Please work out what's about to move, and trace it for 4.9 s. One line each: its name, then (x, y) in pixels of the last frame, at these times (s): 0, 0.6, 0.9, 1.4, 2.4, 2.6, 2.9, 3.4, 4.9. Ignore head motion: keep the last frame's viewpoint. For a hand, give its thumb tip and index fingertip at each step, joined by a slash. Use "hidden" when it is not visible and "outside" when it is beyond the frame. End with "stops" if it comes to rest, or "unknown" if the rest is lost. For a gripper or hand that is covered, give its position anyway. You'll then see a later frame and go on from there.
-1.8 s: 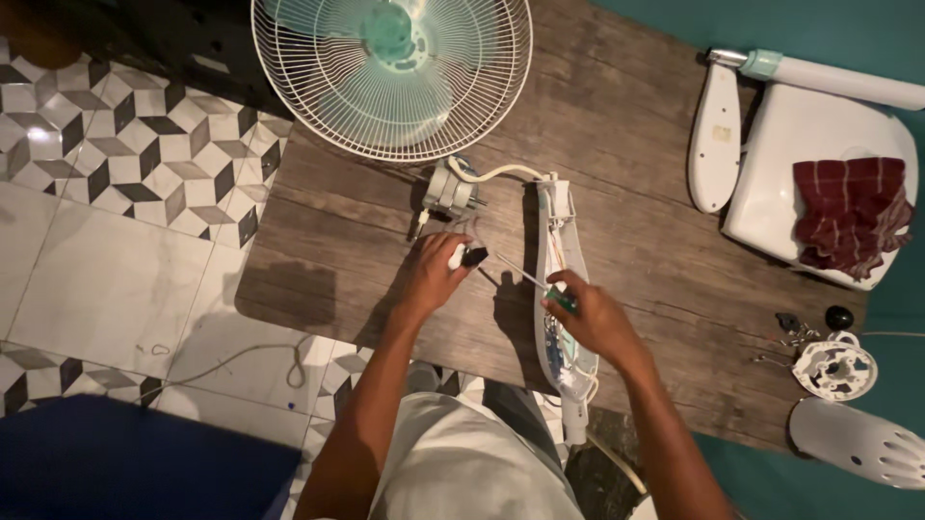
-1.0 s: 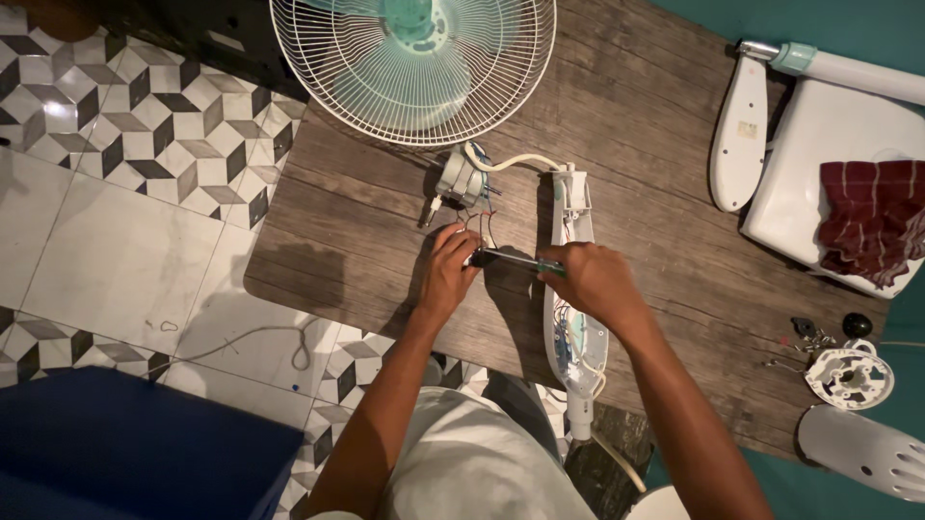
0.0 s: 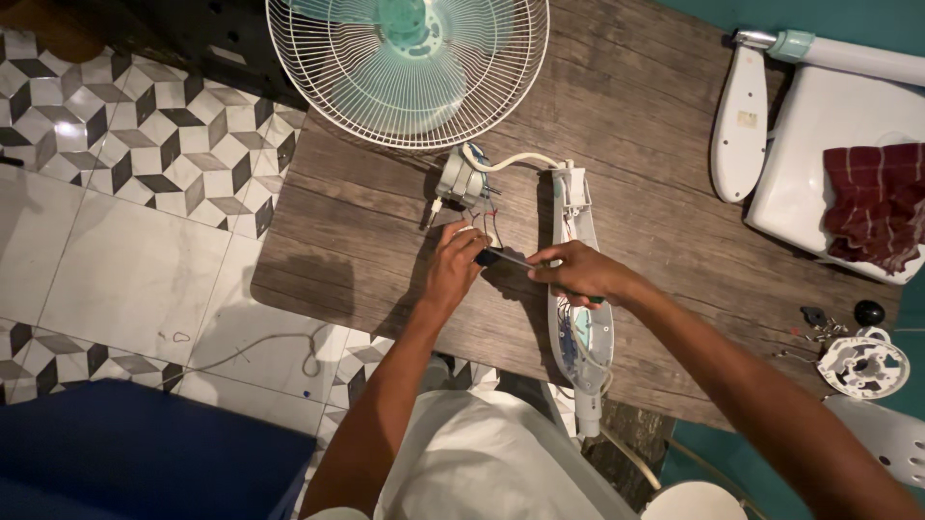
green-handled screwdriver: (546, 274) (540, 265) (540, 264) (539, 251) (535, 245) (534, 239) (527, 240) (524, 239) (566, 223)
small black capacitor: (487, 257) (490, 259) (492, 256) (494, 254) (495, 252) (495, 251) (494, 252) (493, 250) (499, 243)
left hand: (480, 265)/(487, 240) (480, 264)/(490, 241) (482, 266)/(488, 239) (474, 262)/(490, 234) (501, 269)/(491, 235) (498, 268)/(490, 238) (496, 268)/(489, 242) (492, 265)/(487, 238) (505, 262)/(495, 232)
right hand: (533, 278)/(527, 266) (548, 280)/(547, 268) (539, 262)/(549, 275) (547, 258)/(554, 251) (542, 257)/(550, 236) (539, 248)/(527, 235) (533, 241)/(533, 232) (538, 240)/(536, 226) (538, 249)/(548, 235)

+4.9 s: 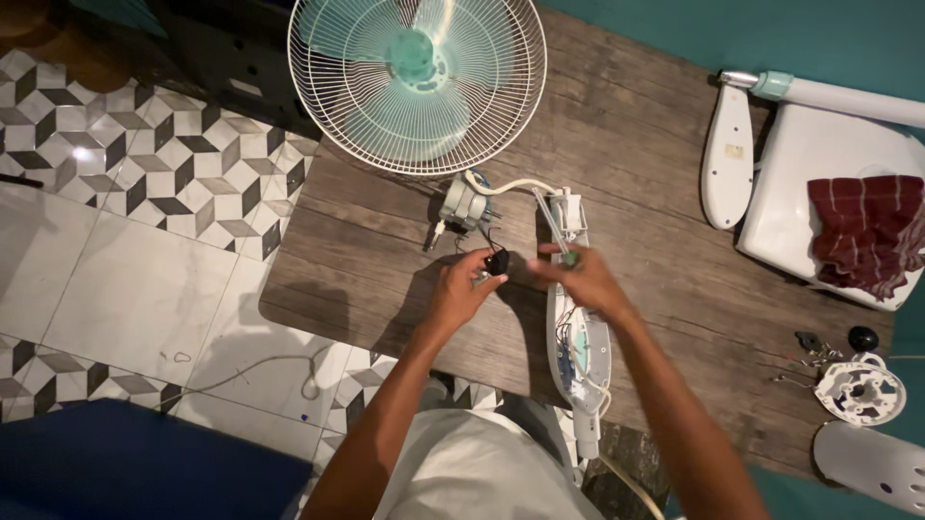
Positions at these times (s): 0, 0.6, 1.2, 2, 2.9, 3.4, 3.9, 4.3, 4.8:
green-handled screwdriver: (561, 243) (522, 254) (508, 263) (545, 334) (688, 440) outside outside (854, 478) (821, 428)
small black capacitor: (497, 263) (511, 263) (502, 272) (519, 239) stops
left hand: (502, 279)/(493, 250) (498, 265)/(500, 254) (493, 264)/(490, 258) (509, 324)/(510, 315) (655, 429)/(666, 421) outside (798, 509)/(795, 501) (815, 420)/(809, 415) (857, 369)/(858, 364)
right hand: (534, 267)/(543, 254) (506, 281)/(511, 258) (502, 289)/(515, 271) (536, 328)/(530, 322) (673, 433)/(658, 432) outside outside (854, 474)/(834, 473) (821, 425)/(808, 432)

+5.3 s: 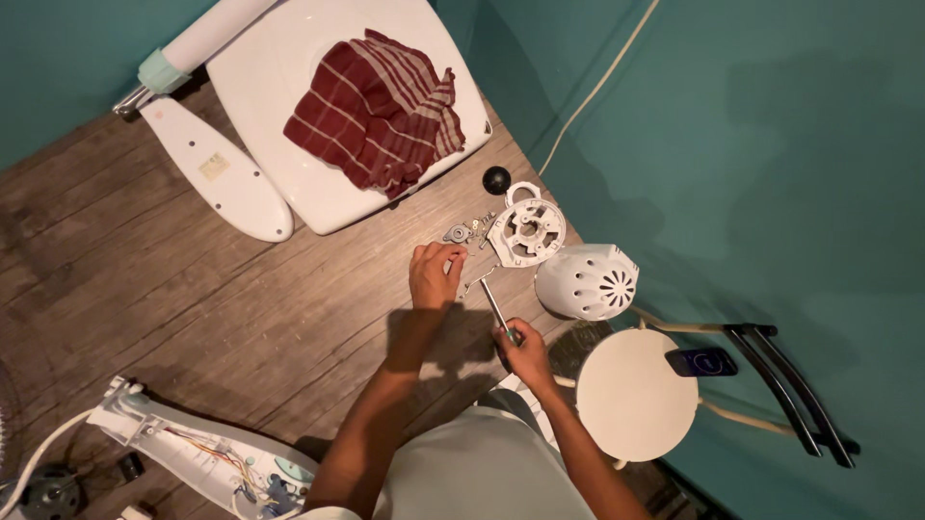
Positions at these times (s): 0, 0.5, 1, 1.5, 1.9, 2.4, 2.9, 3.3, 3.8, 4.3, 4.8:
green-handled screwdriver: (504, 326) (509, 323) (501, 325) (485, 328) (487, 299) (474, 271) (483, 280) stops
long white fan housing with wiring: (207, 461) (207, 461) (207, 461) (207, 461) (207, 461) (207, 461) (207, 461) (207, 461) (239, 469) (240, 450) (229, 456)
white power cord with plug: outside outside outside outside outside outside outside outside outside (324, 517) (316, 494)
left hand: (463, 257)/(463, 250) (458, 262)/(452, 258) (447, 256)/(441, 237) (431, 296)/(429, 281) (405, 340)/(404, 326) (409, 395)/(409, 379) (382, 509)/(376, 492) outside outside outside outside/(287, 511)
right hand: (497, 329)/(498, 338) (497, 324)/(501, 337) (491, 329)/(496, 341) (489, 346)/(496, 334) (498, 324)/(502, 312) (482, 294)/(480, 279) (472, 398)/(463, 380) (433, 495)/(424, 484) outside (273, 497)/(266, 476) (320, 483)/(323, 469)

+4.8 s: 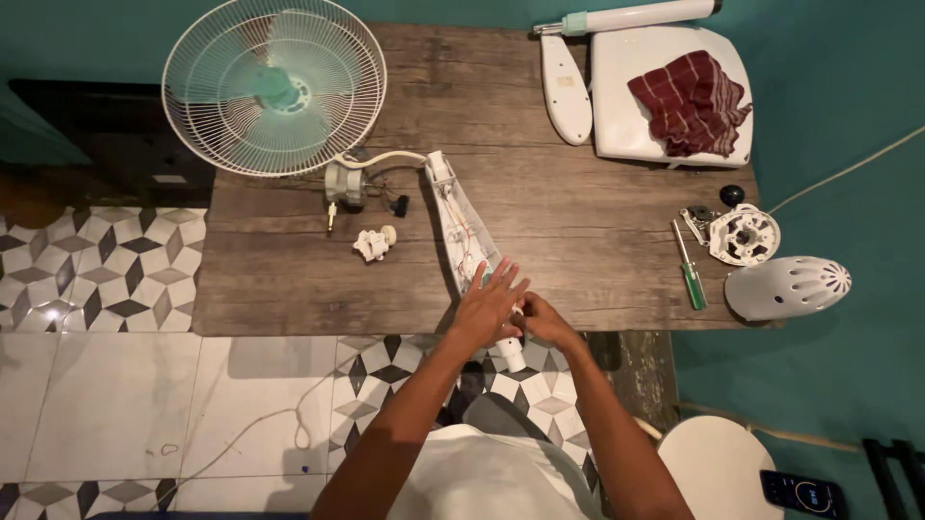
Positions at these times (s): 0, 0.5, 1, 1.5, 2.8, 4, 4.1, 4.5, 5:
long white fan housing with wiring: (470, 253) (466, 246) (481, 247) (481, 243) (470, 247) (450, 222) stops
white power cord with plug: (517, 309) (529, 297) (547, 272) (568, 236) (524, 231) hidden hidden hidden hidden
blue push-button switch assembly: (479, 292) (481, 287) (484, 282) (484, 259) (512, 244) (509, 229) stops
left hand: (520, 337)/(528, 280) (517, 323)/(518, 264) (496, 292)/(474, 259) (498, 255)/(486, 242) (488, 260)/(489, 242) (443, 287)/(442, 277) (424, 274)/(419, 265) (358, 218)/(311, 216) (361, 182)/(322, 162)
right hand: (511, 314)/(515, 308) (521, 302)/(525, 307) (547, 276)/(540, 285) (580, 239)/(570, 255) (521, 247)/(517, 242) (442, 276)/(473, 218) (444, 278)/(476, 222) (450, 277)/(477, 216) (446, 269)/(478, 213)

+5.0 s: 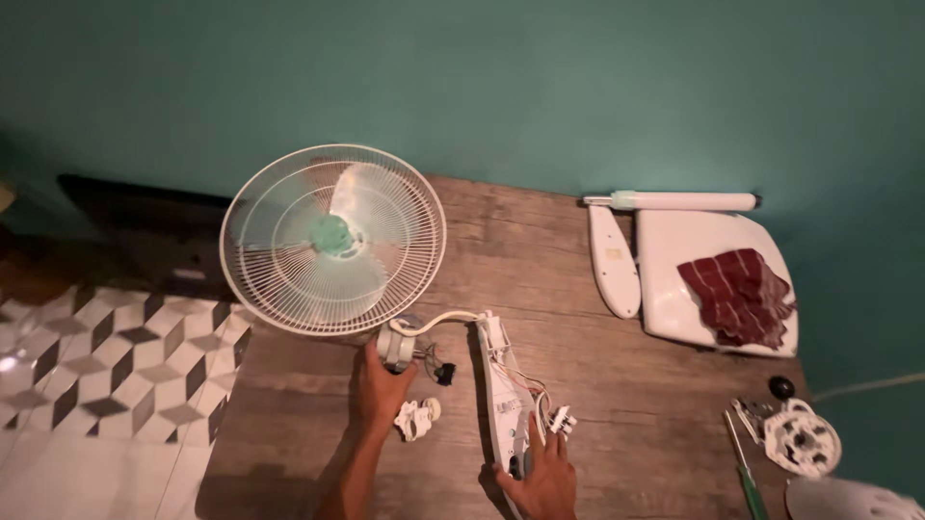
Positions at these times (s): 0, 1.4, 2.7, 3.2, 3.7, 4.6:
grey metal fan motor: (397, 344) (463, 251) (499, 239) (504, 237) (492, 236) (492, 236)
long white fan housing with wiring: (510, 413) (563, 199) (520, 205) (527, 213) stops
white power cord with plug: hidden (603, 327) (603, 327) (603, 327) (591, 427) (579, 464)
left hand: (416, 363)/(377, 335) (483, 260)/(453, 232) (518, 247)/(484, 225) (523, 252)/(487, 224) (563, 388)/(559, 369) (580, 502)/(585, 515)
right hand: (496, 468)/(536, 407) (574, 254)/(585, 193) (528, 241)/(524, 197) (586, 339)/(602, 323) (585, 451)/(591, 464) (642, 397)/(605, 411)

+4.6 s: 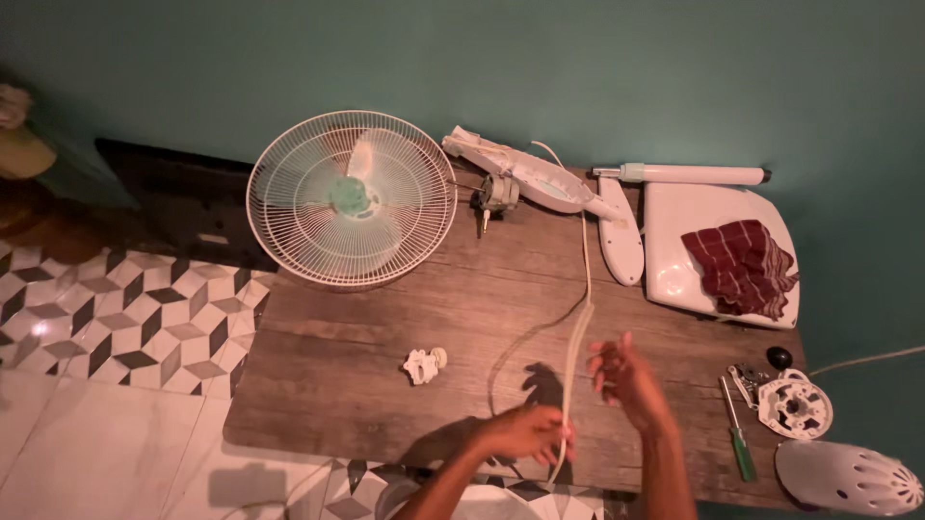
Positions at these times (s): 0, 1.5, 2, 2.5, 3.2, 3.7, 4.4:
white plastic gearbox: (423, 365) (423, 365) (423, 365) (423, 365) (423, 365) (423, 365) (465, 353)
white power cord with plug: (567, 397) (458, 439) (446, 286) (479, 305) (483, 149) (399, 149) (399, 149)
left hand: (566, 429)/(570, 441) outside (302, 388)/(318, 367) (389, 201)/(399, 187) (456, 111)/(465, 115) unknown
right hand: (626, 338)/(592, 352) (596, 424)/(588, 426) (568, 307)/(564, 322) (513, 148)/(513, 181) (497, 255)/(491, 249) (481, 371)/(479, 346) (465, 374)/(470, 342)

